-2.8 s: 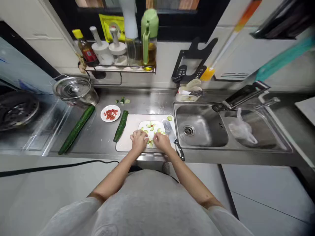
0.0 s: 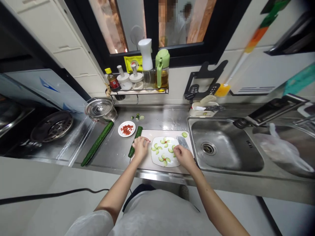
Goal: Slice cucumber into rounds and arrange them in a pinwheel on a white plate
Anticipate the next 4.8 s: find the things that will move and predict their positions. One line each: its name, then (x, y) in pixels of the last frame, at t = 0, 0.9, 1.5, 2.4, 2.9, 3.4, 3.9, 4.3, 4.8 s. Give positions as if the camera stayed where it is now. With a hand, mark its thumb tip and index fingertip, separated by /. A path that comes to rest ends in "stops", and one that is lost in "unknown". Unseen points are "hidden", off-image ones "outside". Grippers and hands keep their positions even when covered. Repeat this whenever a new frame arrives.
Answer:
small red chili piece: (149, 141) (157, 147) (156, 148) hidden hidden hidden hidden hidden hidden
left hand: (148, 141)/(148, 142) (155, 147)/(156, 147) stops
right hand: (175, 149)/(174, 151) (159, 147)/(159, 148) stops

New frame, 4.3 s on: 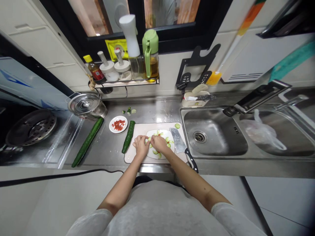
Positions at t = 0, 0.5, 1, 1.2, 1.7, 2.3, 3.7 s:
left hand: (148, 141)/(148, 138) (148, 141)/(147, 138) (145, 141)/(144, 138) (144, 143)/(142, 141) (149, 150)/(146, 147) (147, 151)/(145, 146) (145, 152)/(143, 146)
right hand: (152, 140)/(152, 141) (152, 140)/(153, 140) (162, 138)/(162, 137) (176, 143)/(175, 143) (174, 153)/(174, 149) (176, 153)/(177, 150) (176, 154)/(179, 151)

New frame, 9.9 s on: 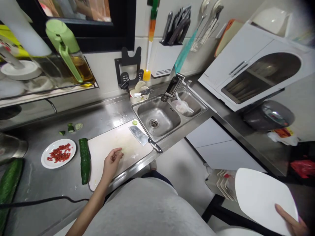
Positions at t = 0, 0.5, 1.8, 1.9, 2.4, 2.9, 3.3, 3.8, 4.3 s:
empty white square plate: hidden (210, 151) (116, 116) stops
shorter cut cucumber: (85, 161) (85, 161) (85, 161) (85, 161) (85, 161) (85, 161) (85, 161) (85, 158) (86, 153)
left hand: (122, 153)/(121, 149) (125, 154)/(124, 150) (117, 166)/(117, 159) (116, 166)/(116, 160) (113, 166)/(115, 160) (114, 166)/(115, 160) (112, 165)/(114, 160) (98, 154)/(93, 150) (90, 148)/(80, 142)

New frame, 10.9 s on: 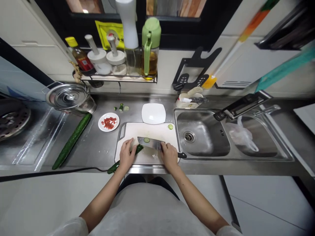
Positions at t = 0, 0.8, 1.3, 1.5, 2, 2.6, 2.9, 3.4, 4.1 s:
black-handled kitchen knife: (154, 144) (160, 144) (160, 144) (159, 142) (150, 143) (145, 147) stops
thin round cucumber slice: (147, 140) (141, 133) (134, 128) stops
left hand: (135, 145)/(133, 137) (141, 131)/(140, 132) (131, 127)/(133, 126) (133, 129)/(132, 127) (137, 151)/(140, 145) stops
right hand: (163, 149)/(162, 143) (169, 149)/(168, 143) (169, 150)/(168, 144) (167, 149)/(166, 145) (154, 151)/(154, 151) (152, 157)/(152, 158) stops

